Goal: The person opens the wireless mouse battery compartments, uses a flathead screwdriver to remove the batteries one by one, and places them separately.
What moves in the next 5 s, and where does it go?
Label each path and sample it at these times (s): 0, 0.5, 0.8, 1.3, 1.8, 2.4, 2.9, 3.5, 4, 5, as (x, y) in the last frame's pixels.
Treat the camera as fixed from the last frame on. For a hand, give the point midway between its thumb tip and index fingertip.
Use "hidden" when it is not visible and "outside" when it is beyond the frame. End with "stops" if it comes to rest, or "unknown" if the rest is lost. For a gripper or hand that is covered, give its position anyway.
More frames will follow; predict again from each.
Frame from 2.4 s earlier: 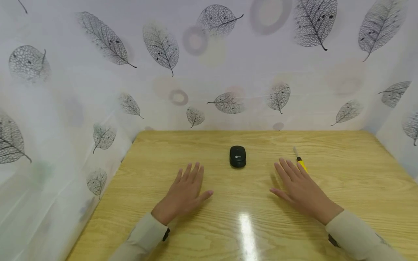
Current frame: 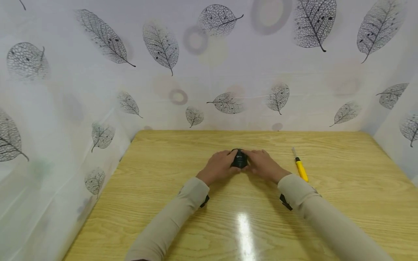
black wireless mouse: (239, 159) (240, 160) (241, 161) (242, 160) (241, 158) (241, 161) (241, 163) (240, 165) (240, 167) (241, 168)

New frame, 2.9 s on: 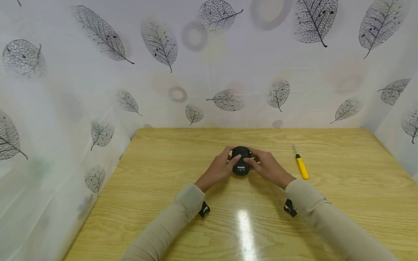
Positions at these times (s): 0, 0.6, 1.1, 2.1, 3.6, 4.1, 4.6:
black battery cover: (242, 151) (241, 152) (241, 153) (243, 148) (255, 150) stops
left hand: (239, 152) (238, 152) (238, 153) (239, 159) (238, 164) stops
right hand: (244, 154) (244, 154) (242, 157) (243, 150) (255, 151) (256, 151) (258, 147)

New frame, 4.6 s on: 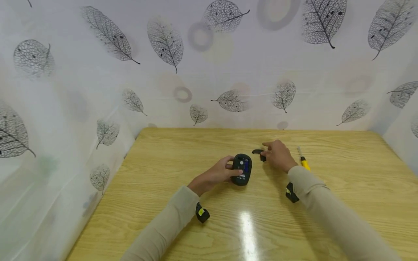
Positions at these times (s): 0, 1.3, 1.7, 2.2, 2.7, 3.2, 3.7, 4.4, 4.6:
black wireless mouse: (242, 170) (237, 170) (235, 169) (235, 167) (236, 165) stops
yellow-handled screwdriver: (305, 165) (306, 166) (306, 165) (300, 162) (294, 159) (289, 157) (284, 155) (274, 157) (273, 157)
left hand: (241, 166) (235, 168) (234, 166) (233, 165) (234, 163) stops
right hand: (262, 149) (308, 170) (309, 174) (305, 170) (299, 162) (295, 158) (290, 154) (279, 156) (278, 157)

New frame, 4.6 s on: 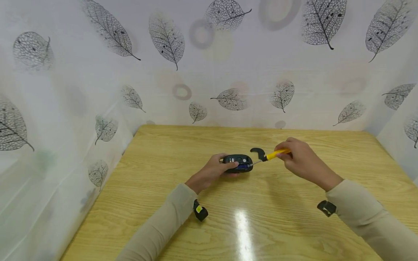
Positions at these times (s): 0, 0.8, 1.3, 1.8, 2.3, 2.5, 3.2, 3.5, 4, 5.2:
yellow-handled screwdriver: (272, 155) (270, 158) (274, 161) (275, 164) (276, 167) (276, 167) (276, 169) (276, 170) (276, 169) (301, 159)
right hand: (276, 155) (274, 159) (282, 162) (282, 166) (283, 169) (283, 170) (281, 172) (281, 173) (282, 171) (303, 168)

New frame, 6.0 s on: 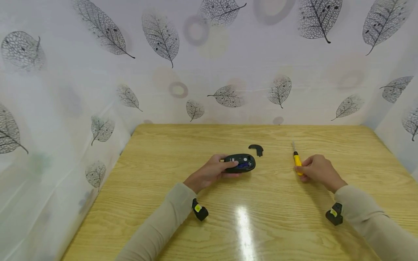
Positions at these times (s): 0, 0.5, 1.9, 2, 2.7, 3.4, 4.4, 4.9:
right hand: (299, 169) (296, 165) (253, 168) stops

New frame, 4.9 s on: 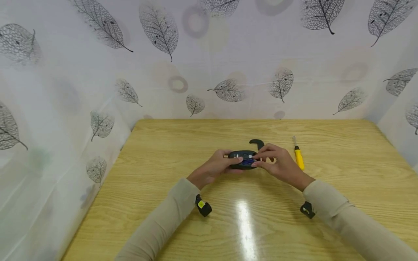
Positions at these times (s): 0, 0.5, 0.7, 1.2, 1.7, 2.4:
blue battery: (249, 162) (257, 158) (264, 153) (277, 147) stops
right hand: (254, 163) (263, 157) (270, 152) (281, 147) stops

